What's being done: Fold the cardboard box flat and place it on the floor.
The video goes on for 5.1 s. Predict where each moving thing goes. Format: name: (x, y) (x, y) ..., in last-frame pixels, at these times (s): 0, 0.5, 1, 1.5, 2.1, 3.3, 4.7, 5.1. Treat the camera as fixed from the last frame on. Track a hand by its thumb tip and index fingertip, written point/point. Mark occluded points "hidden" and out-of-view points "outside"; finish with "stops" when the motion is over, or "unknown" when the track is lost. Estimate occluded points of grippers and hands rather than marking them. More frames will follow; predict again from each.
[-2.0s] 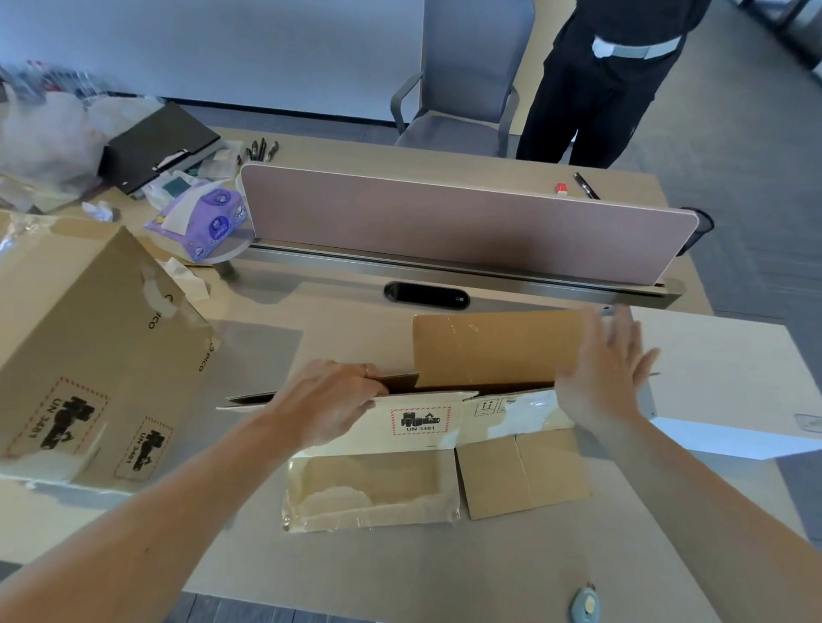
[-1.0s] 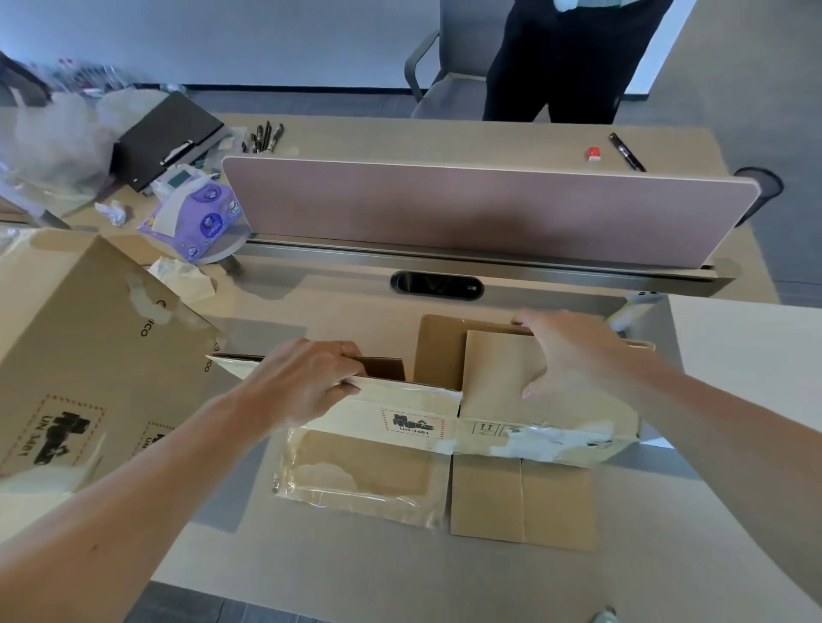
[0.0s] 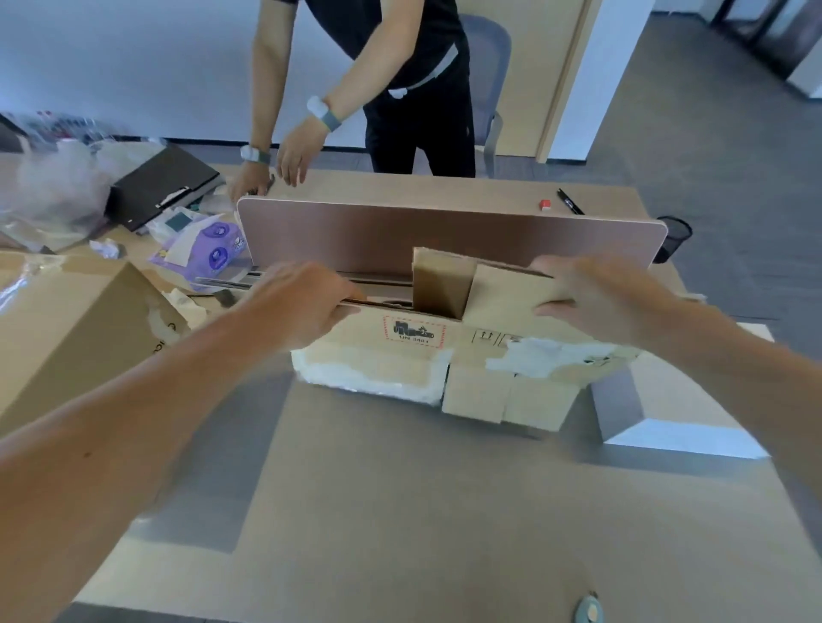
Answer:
collapsed brown PICO cardboard box: (443, 344) (415, 422) (408, 414) (411, 440) (413, 445) (398, 469) (354, 515) (348, 520)
left hand: (360, 304)/(361, 299) (340, 420)/(348, 415) (329, 452)/(364, 429) (352, 536)/(366, 484) (399, 501)/(408, 426) (377, 404)/(355, 380) (266, 423)/(255, 422) (196, 411)/(199, 395)
right hand: (537, 310)/(550, 284) (507, 430)/(519, 426) (519, 476)/(475, 440) (498, 563)/(466, 509) (473, 538)/(467, 442) (469, 448)/(485, 391) (464, 421)/(467, 425) (492, 389)/(482, 394)

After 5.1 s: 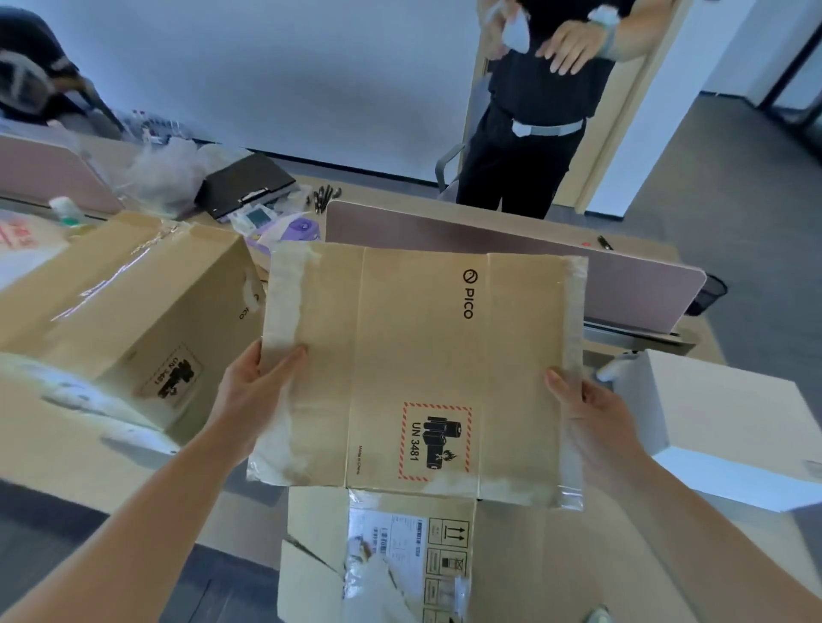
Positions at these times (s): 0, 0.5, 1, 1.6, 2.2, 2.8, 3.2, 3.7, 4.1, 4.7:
collapsed brown PICO cardboard box: (414, 462) (416, 618) outside hidden hidden hidden hidden hidden hidden hidden
left hand: (304, 352)/(304, 342) (201, 551)/(213, 544) unknown
right hand: (547, 374)/(536, 380) (536, 438)/(545, 473) outside unknown

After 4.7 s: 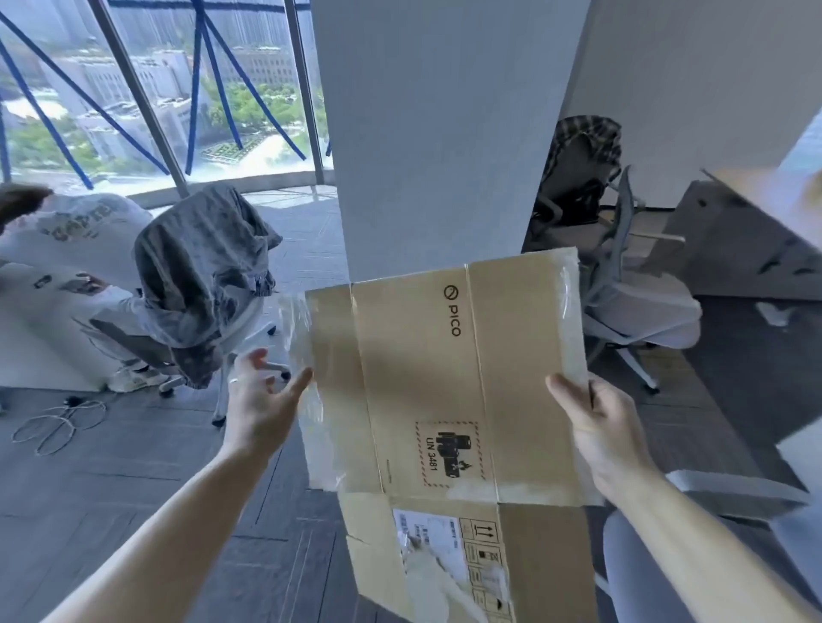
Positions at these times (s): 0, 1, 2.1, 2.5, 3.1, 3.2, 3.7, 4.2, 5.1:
collapsed brown PICO cardboard box: (443, 469) (454, 294) (423, 448) (422, 453) (421, 453) (421, 453) (421, 450) (421, 452) (441, 423)
left hand: (314, 368)/(276, 350) (389, 258)/(382, 252) (375, 424)/(370, 426) (387, 425)/(384, 426) (385, 442)/(385, 419) (385, 459)/(377, 435) (384, 464)/(372, 436) (403, 466)/(405, 438) (442, 304)/(428, 289)
right hand: (548, 379)/(542, 382) (500, 312)/(508, 244) (462, 429)/(460, 427) (450, 430)/(452, 431) (453, 452)/(451, 429) (451, 466)/(454, 443) (445, 467)/(464, 443) (440, 473)/(443, 442) (466, 314)/(480, 300)

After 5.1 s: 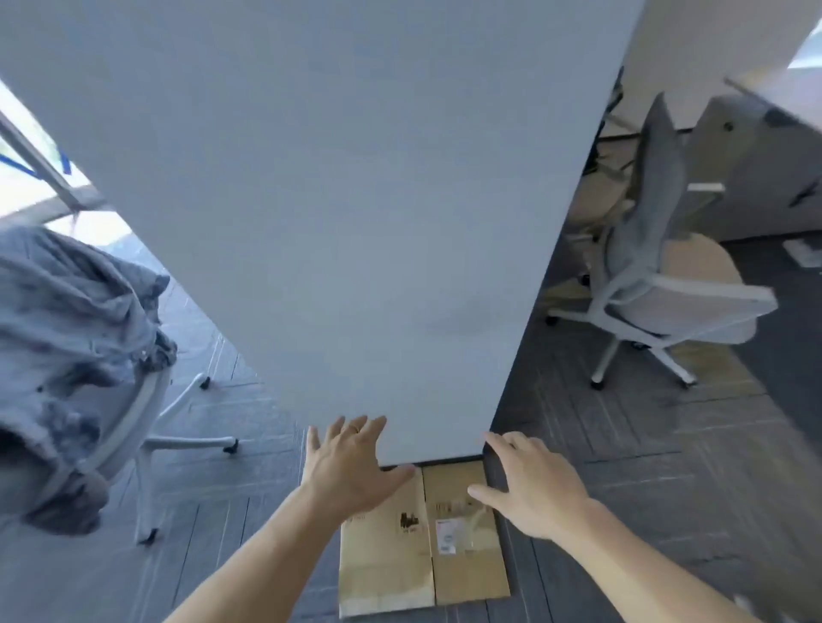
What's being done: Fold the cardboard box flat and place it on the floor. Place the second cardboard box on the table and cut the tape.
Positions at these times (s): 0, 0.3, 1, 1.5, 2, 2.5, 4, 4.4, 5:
left hand: (415, 465)/(384, 412) (517, 439)/(478, 339) unknown
right hand: (466, 481)/(485, 424) (594, 472)/(631, 391) unknown

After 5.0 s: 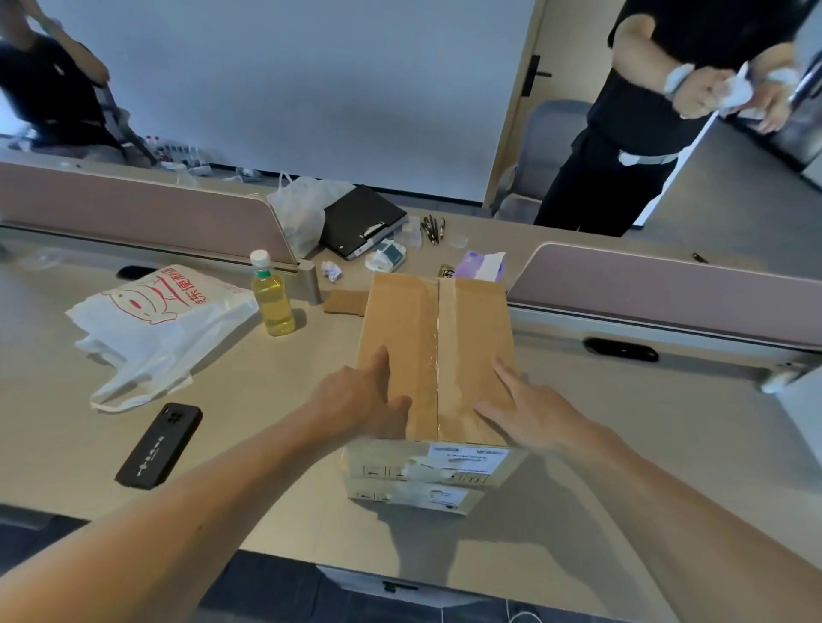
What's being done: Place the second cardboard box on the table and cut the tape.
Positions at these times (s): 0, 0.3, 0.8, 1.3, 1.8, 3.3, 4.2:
taped brown cardboard box: (437, 370) (441, 382) (439, 385) (425, 407) (424, 415) (704, 465) (719, 470)
left hand: (410, 395)/(387, 352) (421, 387)/(393, 373) (441, 352)/(430, 312) (389, 370)/(360, 312) (391, 380)/(366, 315) (690, 457)/(635, 392) outside/(795, 452)
right hand: (473, 397)/(495, 352) (491, 385)/(506, 346) (487, 431)/(523, 384) (508, 398)/(533, 359) (488, 405)/(536, 367) (752, 476)/(773, 420) outside

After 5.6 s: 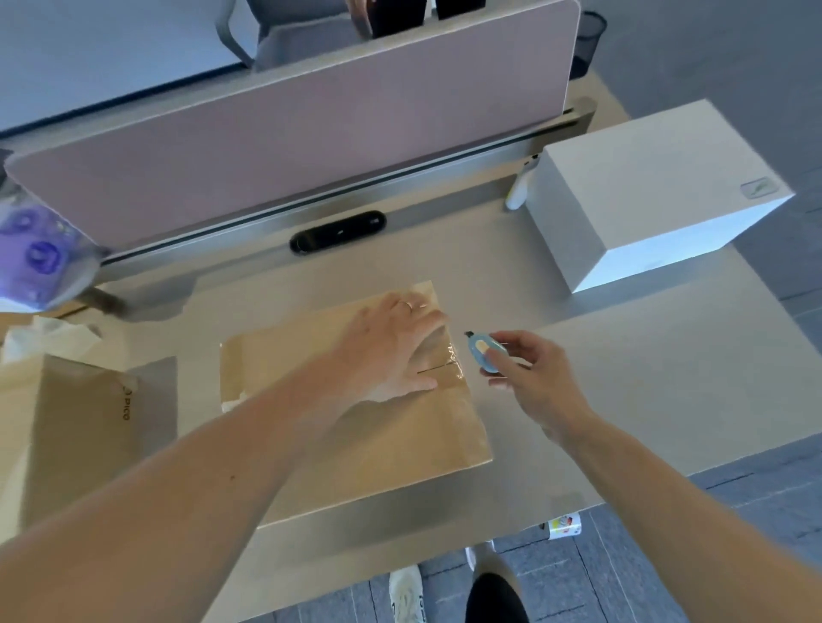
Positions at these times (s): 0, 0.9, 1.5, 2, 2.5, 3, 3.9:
small light-blue box cutter: (487, 352) (478, 344) (473, 342) (475, 348) (476, 350) (475, 347) (486, 356)
right hand: (486, 349)/(486, 342) (476, 336)/(473, 330) (472, 338)/(462, 329) (474, 343)/(465, 336) (477, 346)/(465, 339) (476, 343)/(464, 337) (486, 350)/(475, 349)

